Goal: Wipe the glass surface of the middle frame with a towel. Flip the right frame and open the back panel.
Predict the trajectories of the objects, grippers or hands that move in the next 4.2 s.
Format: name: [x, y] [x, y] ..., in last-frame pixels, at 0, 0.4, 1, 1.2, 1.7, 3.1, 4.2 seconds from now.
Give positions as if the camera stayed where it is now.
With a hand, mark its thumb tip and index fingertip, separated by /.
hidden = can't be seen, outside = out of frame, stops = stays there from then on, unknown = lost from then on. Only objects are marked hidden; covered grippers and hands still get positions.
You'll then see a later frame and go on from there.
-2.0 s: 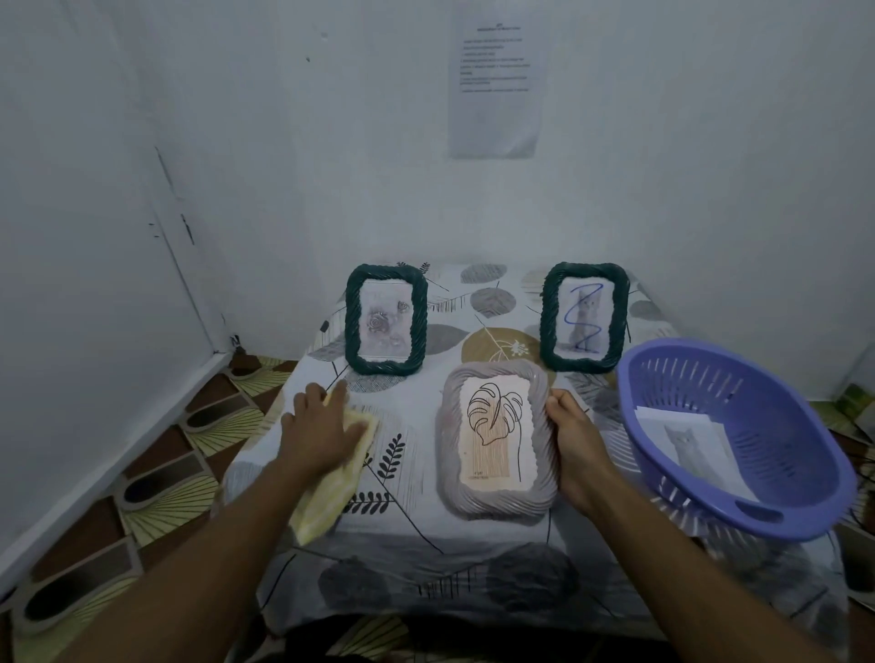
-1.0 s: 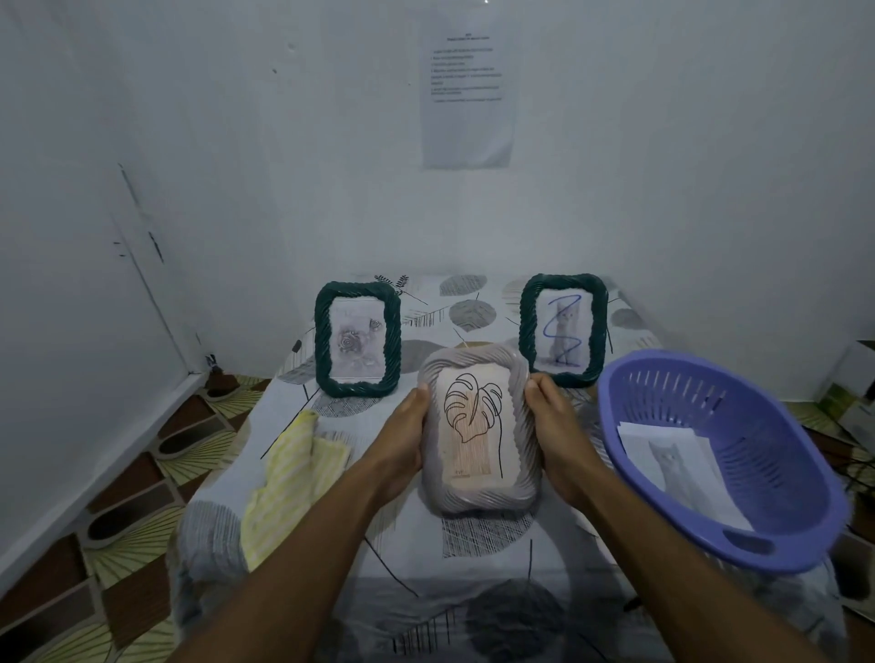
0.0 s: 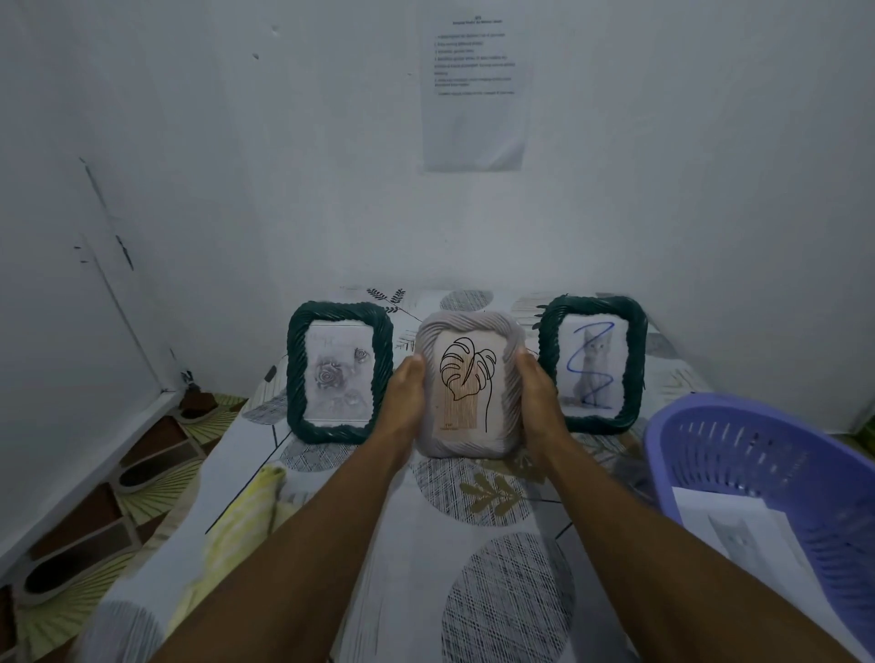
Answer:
green frame with blue scribble: [592, 364] [592, 364] [595, 365] [594, 363] [555, 386] [468, 490] [472, 525]
faded cat picture sheet: [592, 365] [592, 365] [595, 365] [593, 363] [554, 386] [472, 489] hidden
left hand: [420, 351]/[443, 362] [435, 357]/[423, 361] [558, 304]/[555, 284] [566, 306]/[560, 286] [498, 363]/[520, 360] [420, 500]/[433, 473] [404, 484]/[396, 449]
right hand: [515, 348]/[494, 360] [532, 362]/[520, 376] [647, 325]/[657, 303] [635, 337]/[635, 328] [646, 352]/[624, 331] [529, 497]/[531, 457] [541, 488]/[512, 478]

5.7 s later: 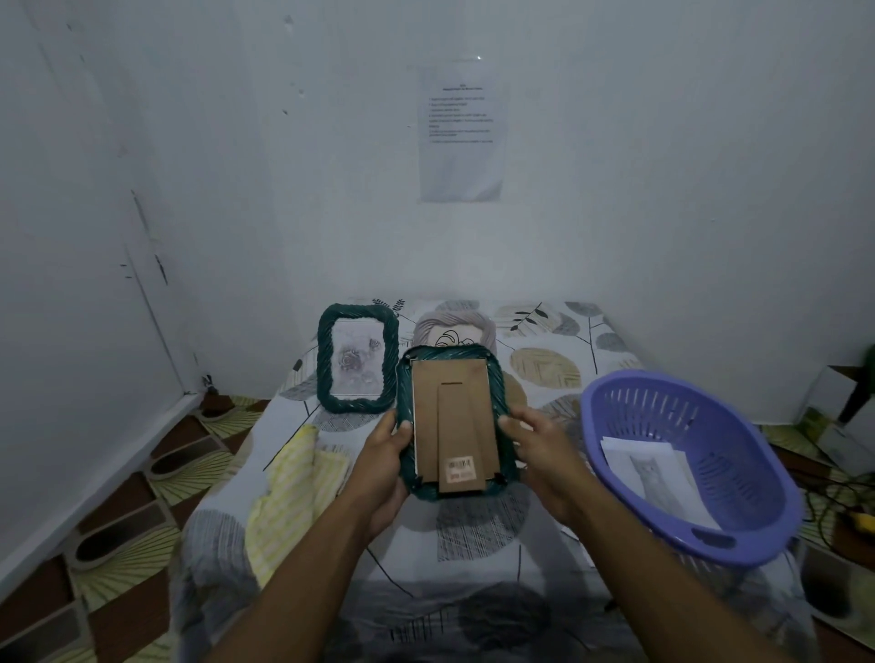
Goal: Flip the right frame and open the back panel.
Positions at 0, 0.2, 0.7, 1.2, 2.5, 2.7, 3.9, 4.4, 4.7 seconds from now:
green frame with blue scribble: [455, 422] [463, 427] [461, 453] [456, 449] [480, 488] stops
brown cardboard back panel: [454, 422] [462, 426] [461, 450] [456, 446] [479, 483] [481, 486] [467, 477] [389, 476] [397, 479]
left hand: [412, 424]/[427, 403] [430, 436]/[438, 408] [442, 495]/[433, 428] [429, 492]/[417, 423] [428, 482]/[443, 489] [429, 480]/[437, 491] [451, 460]/[460, 470] [373, 463]/[383, 474] [387, 468]/[382, 467]
right hand: [502, 418]/[488, 415] [505, 453]/[495, 425] [497, 490]/[493, 448] [492, 496]/[487, 442] [538, 492]/[520, 490] [545, 491]/[535, 482] [527, 490]/[515, 473] [514, 489]/[507, 476] [517, 488]/[509, 475]

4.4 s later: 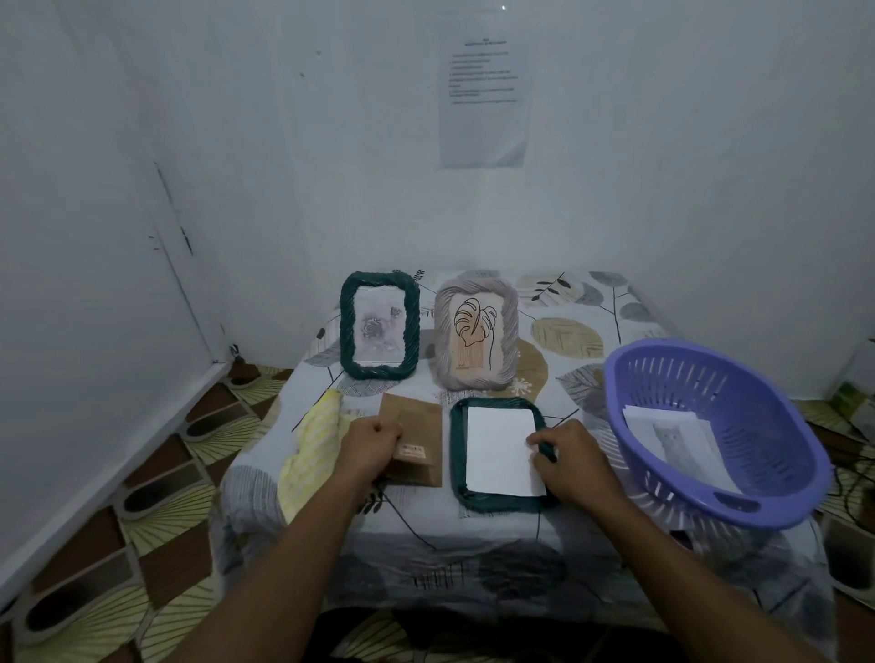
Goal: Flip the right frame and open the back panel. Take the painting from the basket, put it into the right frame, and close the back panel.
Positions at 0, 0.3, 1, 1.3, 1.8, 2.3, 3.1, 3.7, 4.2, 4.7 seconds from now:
faded cat picture sheet: [502, 451] [502, 451] [506, 450] [506, 446] [505, 449] [504, 445] [544, 410] [631, 472] [622, 485] [622, 485]
purple plastic basket: [715, 432] [715, 432] [715, 432] [715, 432] [715, 432] [715, 432] [716, 428] [737, 431] [711, 435] [711, 437]
left hand: [396, 426]/[406, 436] [410, 431]/[405, 430] [485, 452]/[469, 447] [485, 457]/[465, 438] [485, 457]/[464, 436] [479, 459]/[467, 459] [509, 423]/[504, 411] [594, 451]/[587, 446] [602, 400]/[605, 416] [618, 414]/[606, 403]
right hand: [534, 453]/[527, 441] [538, 452]/[530, 440] [525, 457]/[546, 469] [521, 454]/[534, 455] [535, 447]/[539, 460] [516, 450]/[534, 443] [610, 418]/[610, 389] [653, 428]/[652, 399] [670, 421]/[662, 434] [656, 464]/[689, 440]

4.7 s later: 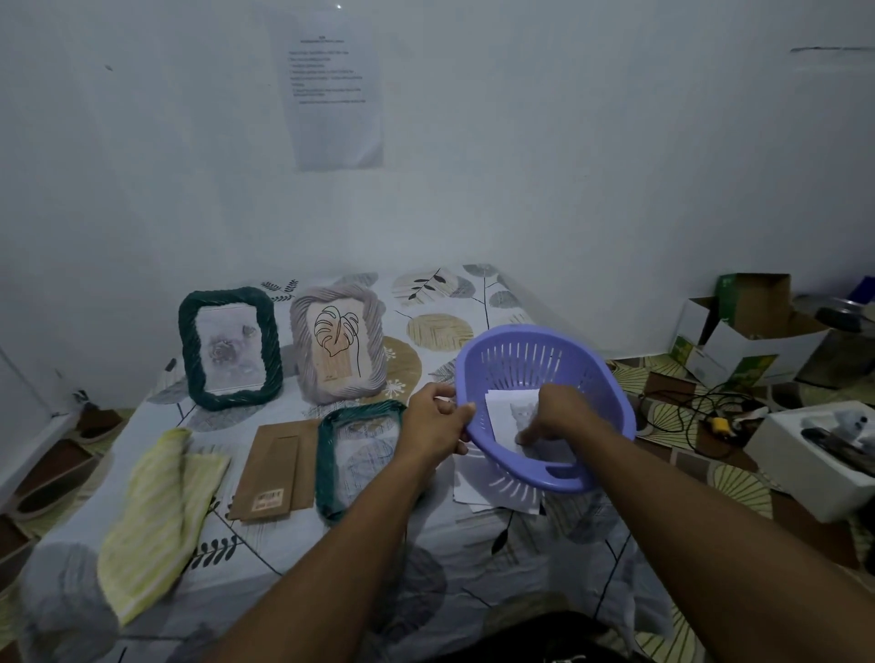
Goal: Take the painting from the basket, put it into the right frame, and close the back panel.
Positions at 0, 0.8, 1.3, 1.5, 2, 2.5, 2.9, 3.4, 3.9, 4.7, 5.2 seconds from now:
brown cardboard back panel: [278, 469] [278, 469] [278, 469] [278, 469] [278, 469] [278, 469] [278, 469] [278, 469] [285, 471] [337, 432] [373, 464]
cat picture sheet: [522, 425] [523, 420] [525, 381] [474, 363] [350, 399] [365, 459] [363, 460] [362, 458] [369, 487] stops
left hand: [469, 402]/[459, 394] [473, 403]/[460, 392] [464, 389]/[460, 390] [421, 348]/[443, 359] [328, 392]/[336, 382] [349, 455]/[338, 438] [342, 453]/[336, 440] [340, 446]/[333, 442] [298, 451]/[257, 434] [314, 416]/[304, 391] [360, 437]/[341, 430]
right hand: [513, 442]/[540, 414] [534, 425]/[555, 405] [529, 370]/[535, 365] [474, 346]/[473, 355] [390, 385]/[387, 376] [397, 440]/[396, 426] [390, 447]/[393, 427] [388, 444]/[391, 425] [394, 437]/[397, 416] [415, 417]/[406, 412] [402, 440]/[400, 424]

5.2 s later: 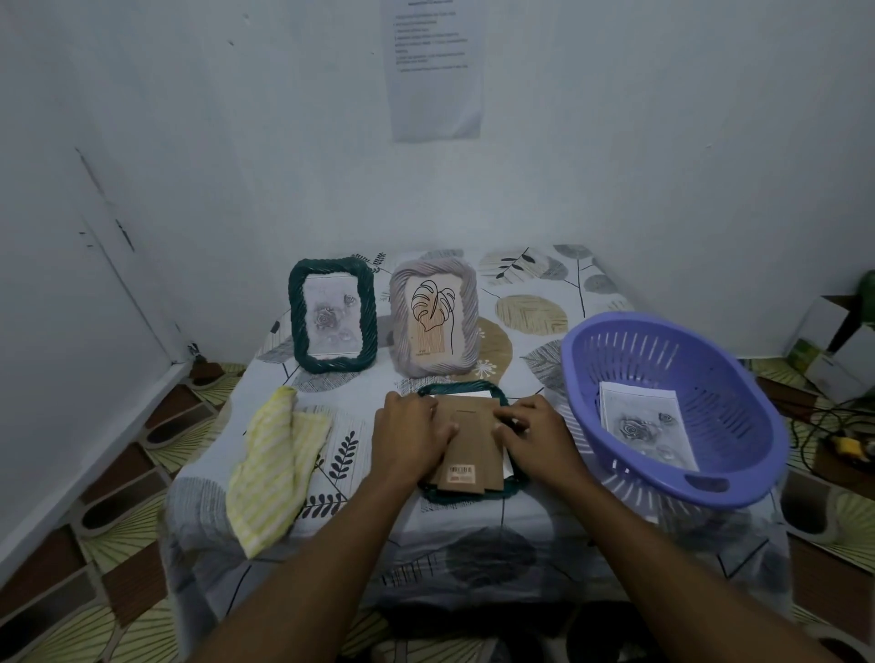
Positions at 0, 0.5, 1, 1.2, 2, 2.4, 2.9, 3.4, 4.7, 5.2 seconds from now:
brown cardboard back panel: [463, 443] [466, 445] [452, 441] [444, 441] [436, 444] [432, 445] stops
left hand: [456, 415]/[436, 406] [445, 422]/[432, 414] [418, 424]/[417, 408] [416, 433]/[409, 408] [400, 442]/[397, 411] [399, 447]/[396, 413] [396, 453]/[395, 420] [439, 491]/[433, 436] [438, 453]/[429, 428] [442, 443]/[429, 426]
right hand: [499, 423]/[496, 406] [499, 423]/[495, 408] [478, 430]/[480, 403] [472, 428]/[472, 402] [465, 437]/[459, 403] [462, 444]/[456, 406] [468, 466]/[467, 442] [486, 442]/[469, 442] [484, 444]/[470, 440] [485, 442]/[469, 435]

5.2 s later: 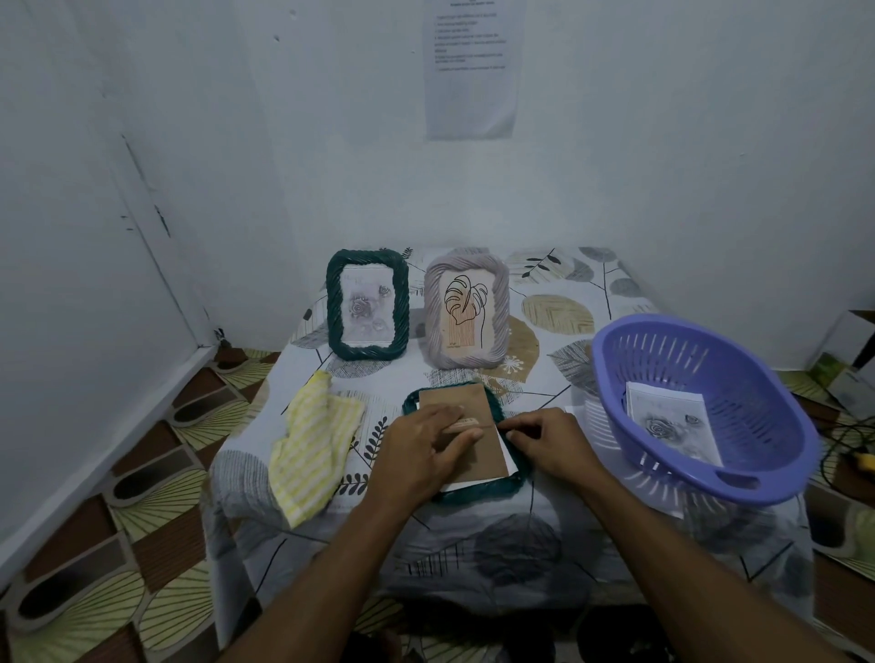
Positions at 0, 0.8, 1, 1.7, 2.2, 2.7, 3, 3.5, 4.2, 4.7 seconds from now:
brown cardboard back panel: [461, 433] [460, 445] [459, 445] [459, 442] [488, 435] [516, 420] [508, 428] [491, 425] [476, 432] [458, 439]
cat picture sheet: [505, 457] [505, 457] [505, 457] [505, 457] [454, 445] [476, 448] [455, 441] [446, 441] [433, 448] [421, 467]
left hand: [480, 428]/[464, 413] [481, 444]/[460, 408] [416, 419]/[419, 412] [418, 419]/[420, 406] [429, 419]/[420, 400] [461, 435]/[447, 408] [440, 427]/[435, 402] [442, 437]/[422, 405] [427, 424]/[421, 406] [417, 413]/[426, 406]
right hand: [514, 432]/[499, 425] [507, 435]/[497, 438] [504, 439]/[496, 440] [466, 411]/[484, 436] [489, 412]/[488, 401] [526, 392]/[519, 390] [521, 400]/[509, 400] [509, 400]/[495, 394] [488, 403]/[476, 400] [464, 405]/[457, 408]

